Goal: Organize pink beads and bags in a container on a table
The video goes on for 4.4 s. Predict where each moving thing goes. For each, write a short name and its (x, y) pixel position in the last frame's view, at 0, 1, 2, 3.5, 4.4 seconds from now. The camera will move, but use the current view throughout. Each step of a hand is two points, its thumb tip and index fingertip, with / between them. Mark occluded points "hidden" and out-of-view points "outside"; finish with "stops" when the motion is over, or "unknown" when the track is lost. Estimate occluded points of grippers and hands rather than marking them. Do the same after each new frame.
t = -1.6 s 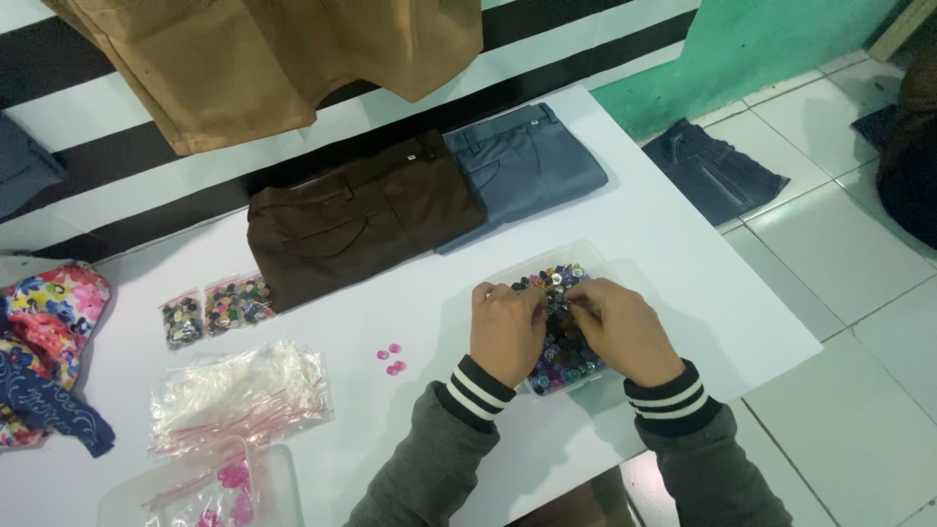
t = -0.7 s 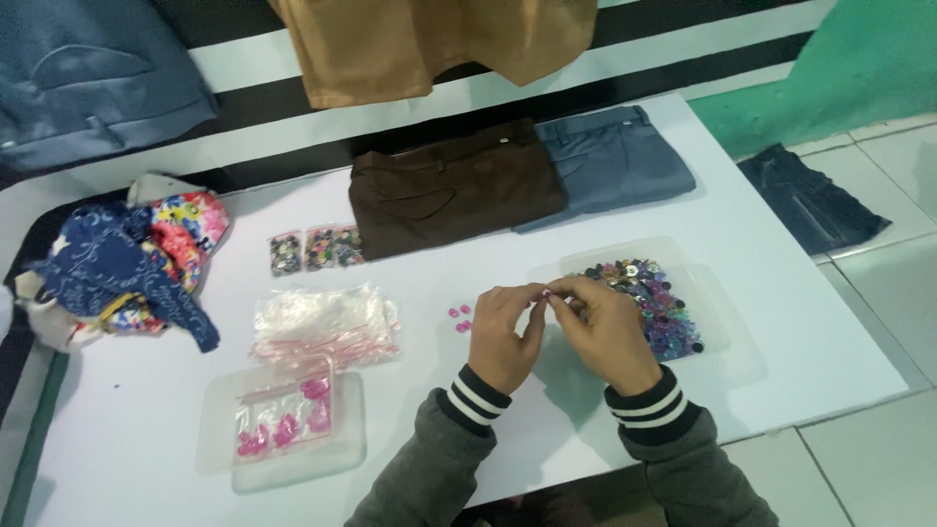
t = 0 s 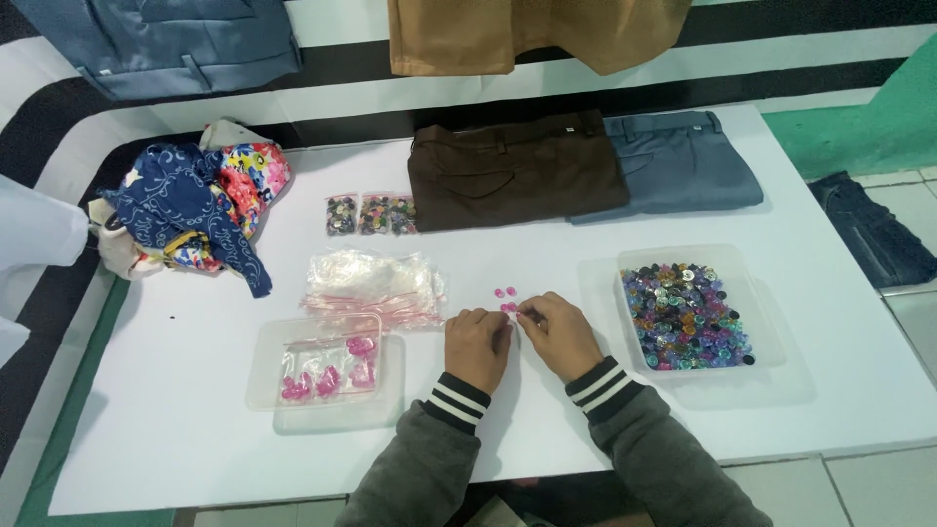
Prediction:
pink bead: (498, 293) (495, 291) (516, 300) stops
left hand: (504, 328)/(503, 322) (485, 306)/(488, 293) (596, 319)/(613, 308) (655, 289)/(663, 294) (654, 271)/(658, 265)
right hand: (522, 316)/(519, 312) (523, 295)/(519, 287) (645, 327)/(626, 316) (714, 312)/(696, 287) (699, 289)/(692, 274)

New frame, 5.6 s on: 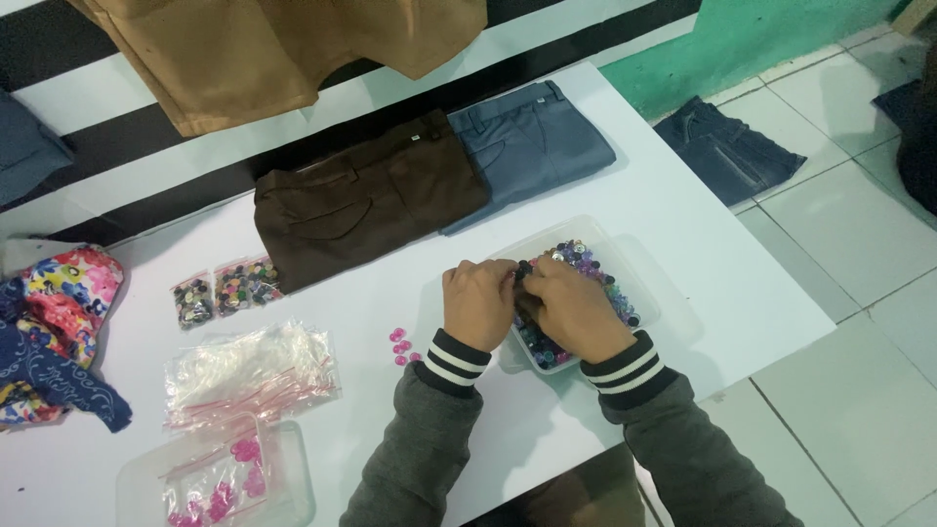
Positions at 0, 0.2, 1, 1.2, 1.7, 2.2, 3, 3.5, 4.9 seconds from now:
pink bead: hidden hidden hidden hidden (496, 299) (421, 366) (407, 370) stops
pink bead: hidden hidden hidden hidden (498, 302) (430, 364) (422, 360) (403, 369) (403, 369)
left hand: (508, 280)/(514, 271) (506, 283)/(511, 272) (514, 294)/(518, 285) (511, 290)/(516, 283) (490, 307)/(492, 299) (421, 370)/(419, 367) (400, 378)/(397, 360) (403, 376)/(400, 353) (182, 417)/(186, 407)
right hand: (538, 305)/(529, 301) (545, 290)/(532, 281) (548, 288)/(539, 281) (541, 283)/(532, 273) (505, 303)/(492, 292) (432, 366)/(428, 360) (435, 359)/(427, 349) (426, 363)/(412, 347) (196, 414)/(203, 384)

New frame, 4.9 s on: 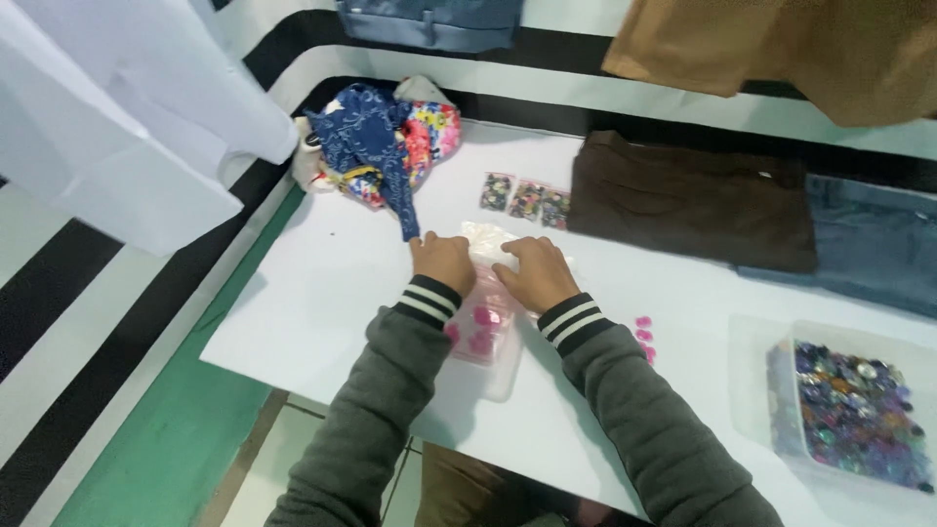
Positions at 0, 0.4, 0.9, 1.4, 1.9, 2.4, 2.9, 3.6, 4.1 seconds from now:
small clear zip bag: hidden hidden hidden (573, 252) (688, 248) (677, 234) (674, 236) (673, 244) (686, 245)
left hand: (462, 263)/(463, 258) (477, 261)/(473, 251) (468, 262)/(467, 262) (561, 251)/(557, 254) (683, 259)/(682, 254) (686, 268)/(684, 270) (685, 267)/(684, 266) (694, 264)/(681, 272) (681, 266)/(688, 253)
right hand: (497, 268)/(505, 251) (487, 276)/(497, 262) (497, 275)/(491, 266) (591, 245)/(585, 238) (694, 268)/(682, 260) (683, 282)/(680, 264) (679, 281)/(678, 262) (701, 274)/(686, 265) (699, 272)/(698, 260)

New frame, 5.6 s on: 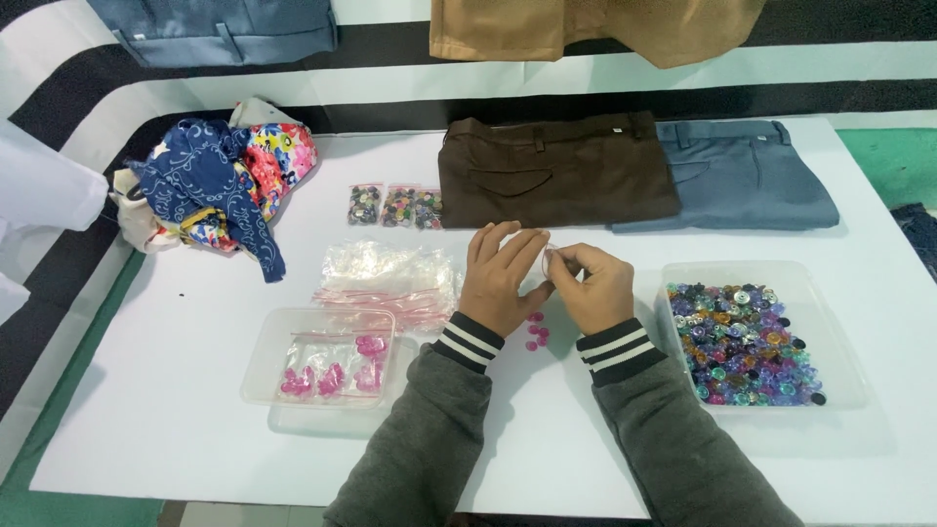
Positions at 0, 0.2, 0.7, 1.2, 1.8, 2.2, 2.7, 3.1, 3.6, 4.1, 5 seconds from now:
small clear zip bag: (542, 262) (535, 265) (516, 253) (518, 254) (540, 261) (528, 249) (528, 254) (532, 256) (549, 262) stops
left hand: (551, 278)/(548, 239) (553, 275)/(542, 238) (538, 257)/(514, 225) (541, 260)/(517, 229) (561, 272)/(541, 237) (550, 251)/(523, 225) (552, 260)/(526, 231) (553, 262)/(529, 233) (565, 269)/(546, 238) (555, 258)/(536, 230) (558, 264)/(537, 234)
right hand: (556, 253)/(548, 262) (562, 247)/(551, 256) (526, 309)/(538, 298) (539, 305)/(534, 296) (552, 249)/(554, 240) (570, 266)/(579, 260) (544, 327)/(545, 316) (558, 324)/(551, 314) (576, 264)/(575, 257) (572, 330)/(563, 296) (560, 325)/(557, 321)

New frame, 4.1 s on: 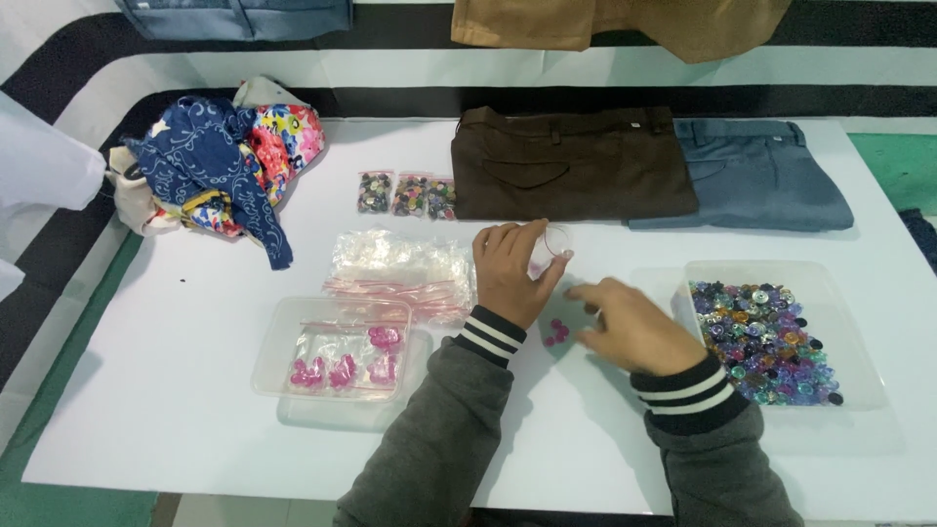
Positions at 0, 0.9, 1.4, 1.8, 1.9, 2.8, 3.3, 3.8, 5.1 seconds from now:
small clear zip bag: (548, 250) (550, 255) (567, 269) (548, 257) (550, 258) (565, 267) (574, 288) (566, 278) (362, 289)
left hand: (563, 253)/(545, 225) (565, 259)/(545, 228) (589, 276)/(574, 242) (570, 259)/(546, 231) (571, 260)/(547, 231) (585, 273)/(572, 243) (574, 256)/(577, 238) (546, 273)/(544, 268) (337, 355)/(340, 328)
right hand: (580, 326)/(571, 292) (566, 321)/(563, 316) (592, 251)/(595, 236) (540, 349)/(558, 331) (551, 345)/(558, 329) (584, 251)/(586, 241) (592, 259)/(588, 233) (579, 286)/(578, 283) (362, 307)/(365, 266)

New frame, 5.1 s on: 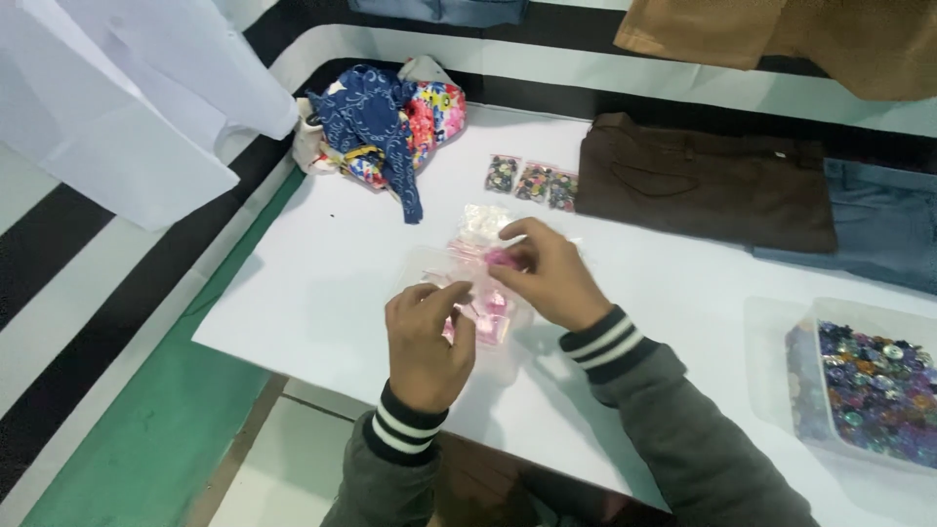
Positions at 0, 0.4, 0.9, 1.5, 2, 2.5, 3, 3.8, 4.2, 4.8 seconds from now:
small clear zip bag: (495, 259) (458, 286) (460, 303) (481, 299) (490, 305) stops
left hand: (463, 313)/(473, 289) (446, 330)/(450, 323) (466, 339)/(460, 335) (497, 326)/(488, 313) (636, 362)/(636, 337) (819, 396)/(844, 386) (894, 415)/(892, 402) (900, 419)/(913, 392) (896, 420)/(905, 419) (892, 410)/(912, 412)
right hand: (492, 275)/(501, 239) (461, 293)/(458, 274) (475, 332)/(478, 309) (501, 305)/(502, 291) (687, 371)/(699, 353) (912, 454)/(882, 419) outside/(922, 419) outside outside outside/(930, 424)

